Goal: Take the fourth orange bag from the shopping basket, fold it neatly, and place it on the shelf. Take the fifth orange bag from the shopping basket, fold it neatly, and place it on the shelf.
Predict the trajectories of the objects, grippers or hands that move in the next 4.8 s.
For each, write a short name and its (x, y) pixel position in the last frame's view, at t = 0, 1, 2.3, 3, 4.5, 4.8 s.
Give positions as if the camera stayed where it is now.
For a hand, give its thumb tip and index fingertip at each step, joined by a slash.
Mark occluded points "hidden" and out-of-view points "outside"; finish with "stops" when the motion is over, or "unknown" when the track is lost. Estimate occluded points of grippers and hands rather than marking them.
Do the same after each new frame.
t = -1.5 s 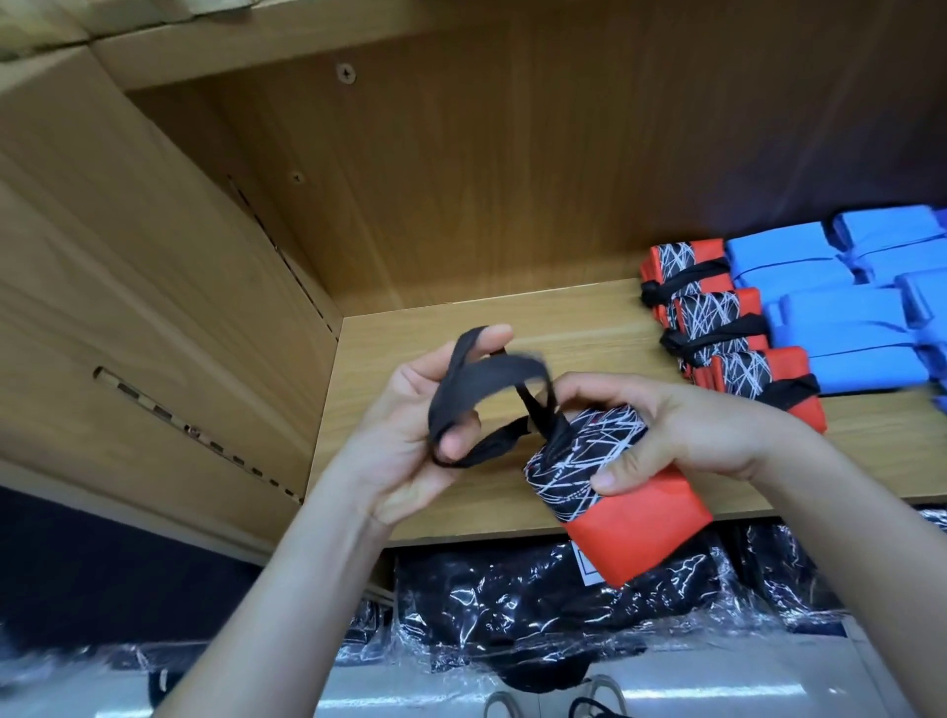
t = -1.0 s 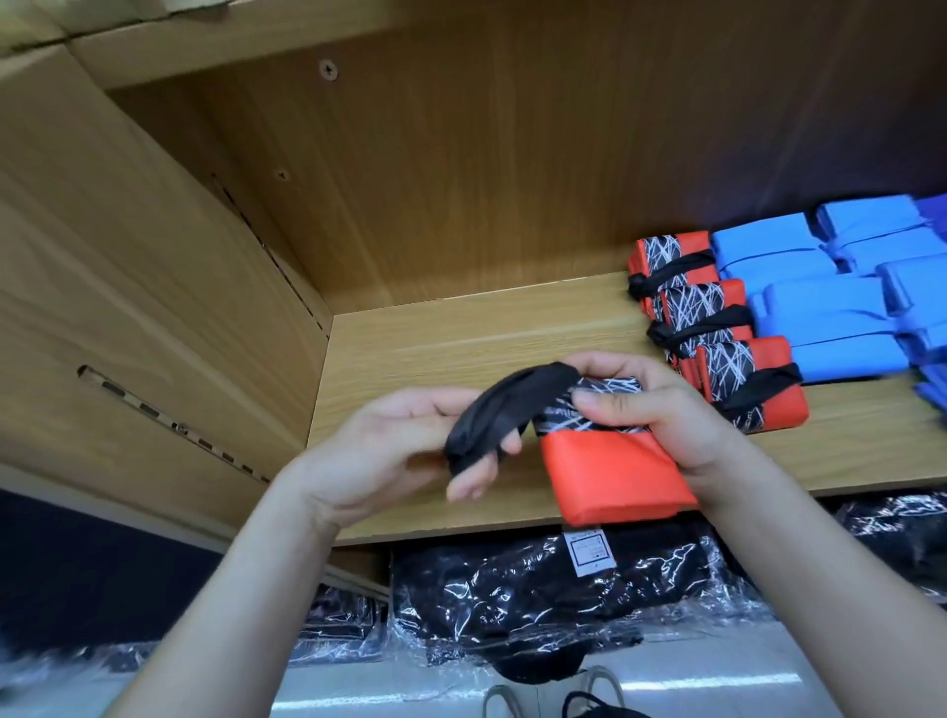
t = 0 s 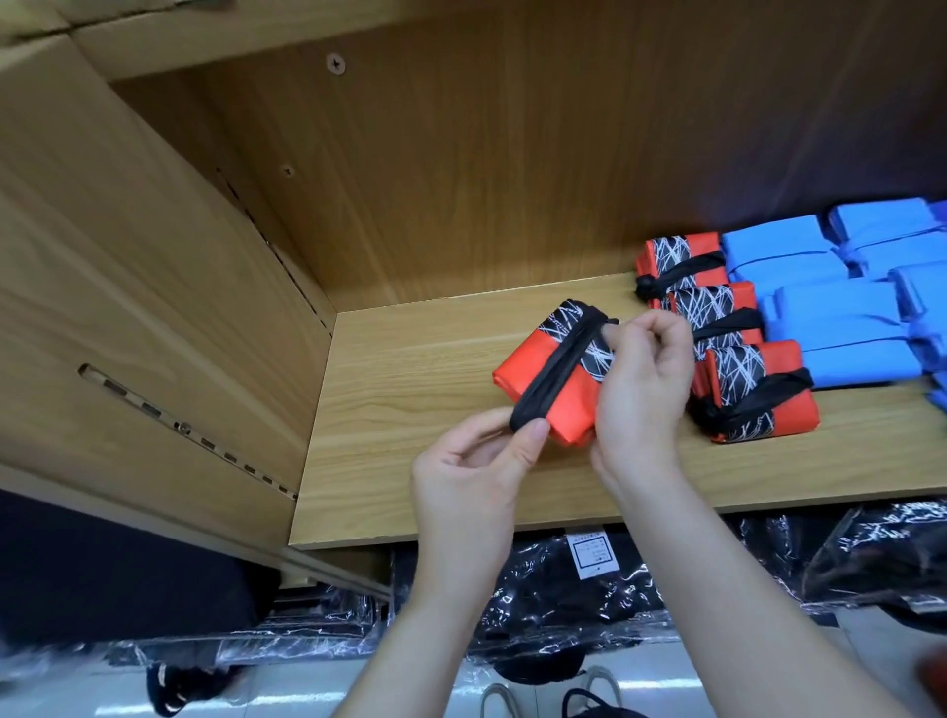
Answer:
orange tote bag with black handles: (559, 370) (539, 347) (608, 373) (605, 280) (723, 312) hidden
left hand: (549, 427)/(537, 406) (548, 387)/(535, 361) (566, 362)/(572, 338) (576, 266)/(570, 257) (877, 587)/(925, 594) outside
right hand: (608, 324)/(629, 322) (532, 332)/(555, 291) (585, 349)/(603, 297) (700, 268)/(691, 253) outside outside

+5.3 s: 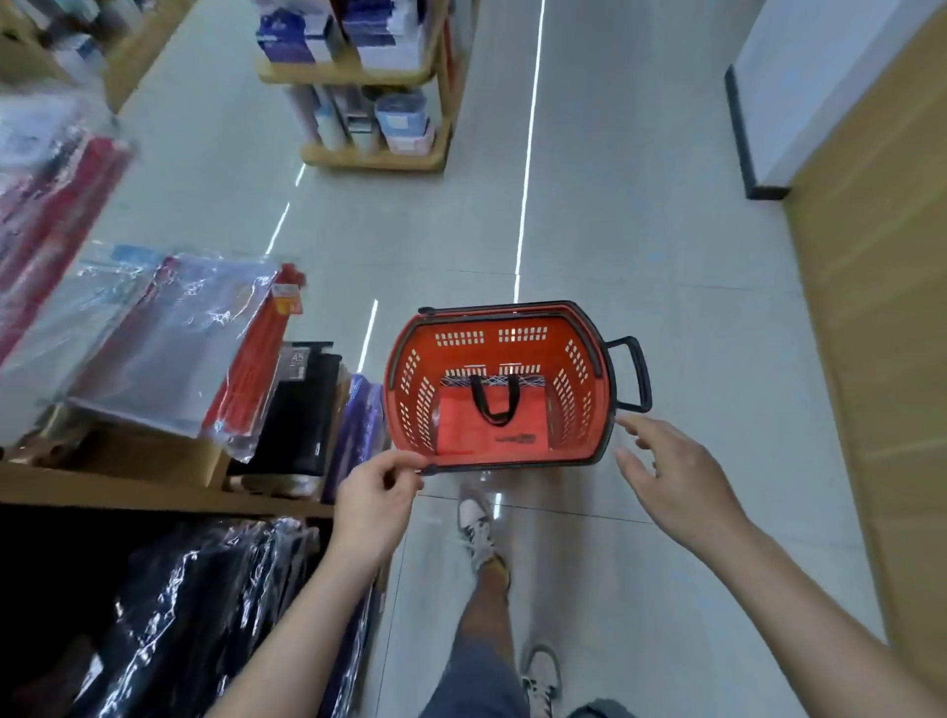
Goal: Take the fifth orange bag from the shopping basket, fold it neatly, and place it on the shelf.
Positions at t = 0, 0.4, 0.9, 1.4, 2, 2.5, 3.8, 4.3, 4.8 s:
orange tote bag with black handles: (493, 417) (493, 417) (492, 417) (484, 351) (489, 256) (502, 220) hidden hidden hidden
left hand: (408, 470)/(430, 467) (454, 377)/(462, 378) (481, 380)/(464, 382) (466, 357)/(467, 364) (448, 331)/(463, 251) (517, 331)/(512, 285) unknown
right hand: (620, 451)/(614, 418) (532, 357)/(533, 347) (496, 391)/(492, 386) (528, 368)/(533, 319) (544, 193)/(540, 193) (515, 111)/(509, 106) unknown

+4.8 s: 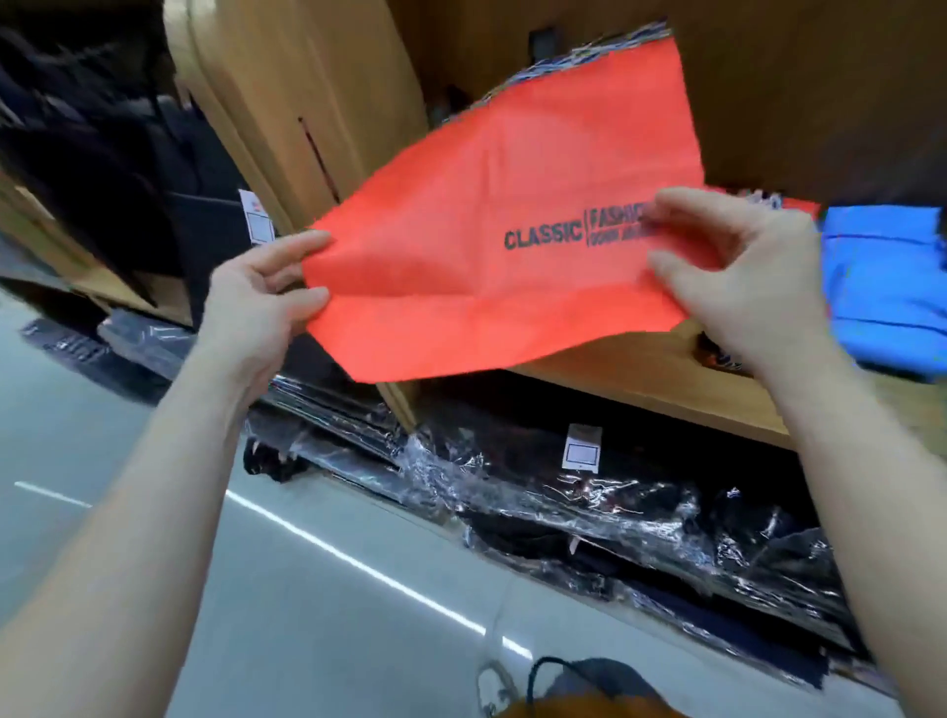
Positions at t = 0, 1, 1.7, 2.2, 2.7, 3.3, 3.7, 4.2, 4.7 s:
orange tote bag with black handles: (511, 237) (517, 266) (525, 280) (523, 284) (513, 298) (514, 300) (514, 304) (510, 316) (507, 313)
left hand: (325, 295)/(330, 242) (398, 342)/(438, 317) (434, 330)/(456, 307) (408, 338)/(444, 304) (407, 294)/(400, 298) (452, 335)/(464, 306) (405, 323)/(423, 310) (407, 302)/(412, 271) (452, 359)/(493, 303)
right hand: (645, 257)/(645, 200) (547, 390)/(559, 340) (599, 352)/(592, 315) (586, 377)/(576, 333) (613, 324)/(629, 339) (579, 345)/(569, 304) (615, 368)/(593, 341) (608, 314)/(650, 280) (507, 379)/(510, 339)

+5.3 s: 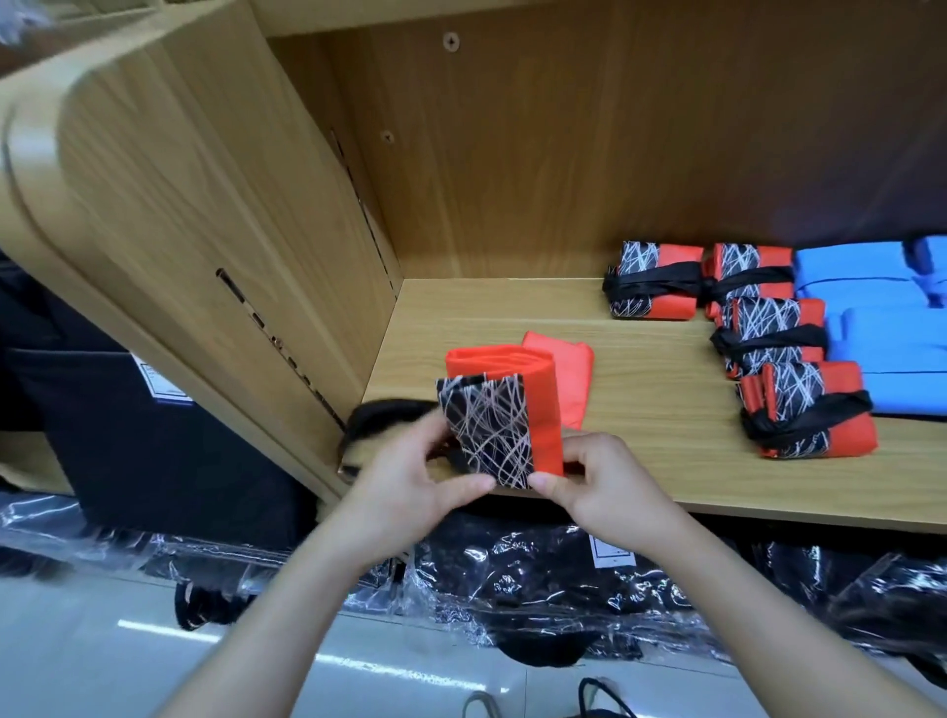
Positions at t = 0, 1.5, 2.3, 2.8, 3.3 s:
orange tote bag with black handles: (511, 415) (534, 395) (582, 404) (585, 439) (643, 409)
left hand: (500, 481)/(498, 427) (526, 427)/(509, 403) (576, 417)/(559, 378) (545, 450)/(568, 409) (453, 422)/(466, 404)
right hand: (526, 476)/(534, 490) (551, 396)/(538, 368) (589, 349)/(591, 355) (549, 443)/(583, 413) (624, 417)/(620, 370)

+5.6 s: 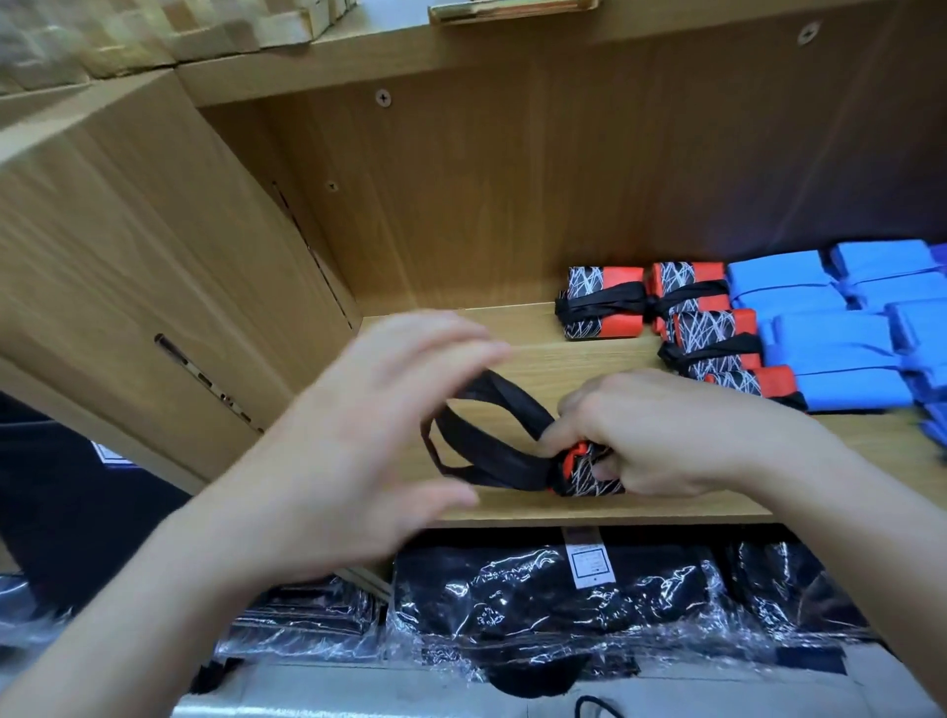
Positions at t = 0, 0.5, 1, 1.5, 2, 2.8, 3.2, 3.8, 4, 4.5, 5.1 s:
orange tote bag with black handles: hidden hidden (575, 504) (601, 503) (620, 484) (613, 524) (595, 480) (632, 487) (631, 484) (615, 477) (620, 419)

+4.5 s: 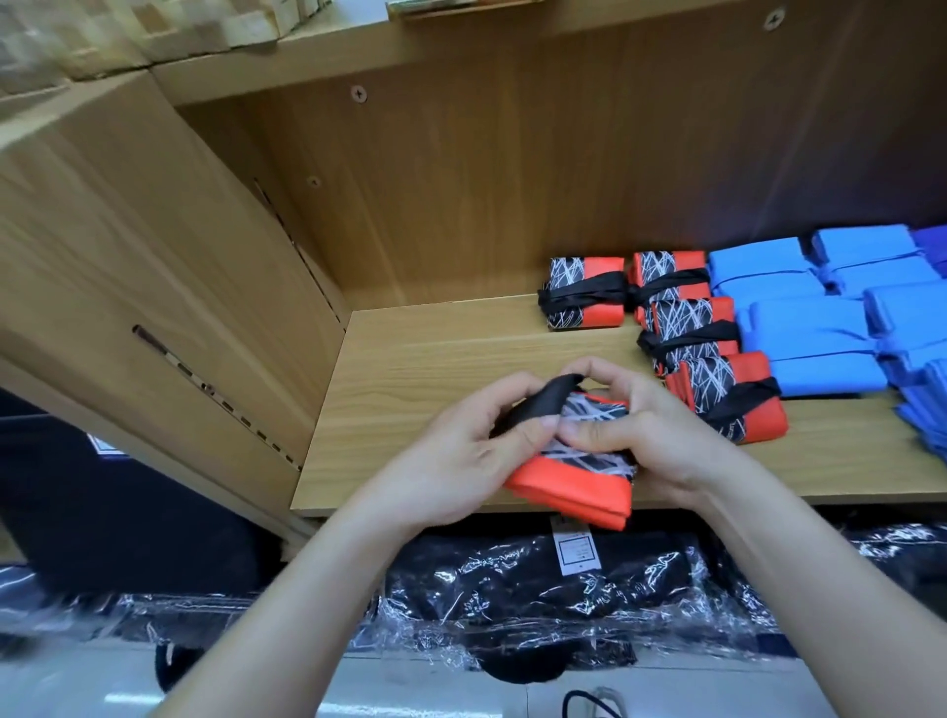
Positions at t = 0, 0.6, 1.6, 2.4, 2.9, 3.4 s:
orange tote bag with black handles: (577, 459) (583, 402) (555, 413) (605, 403) (579, 353) (598, 333)
left hand: (561, 418)/(575, 413) (566, 441)/(545, 413) (586, 424)/(555, 392) (597, 419)/(571, 370) (570, 364)/(549, 329) (595, 359)/(560, 296)
right hand: (551, 449)/(548, 391) (580, 372)/(594, 335) (586, 364)/(569, 383) (625, 361)/(615, 356) (683, 396)/(711, 329) (674, 405)/(703, 356)

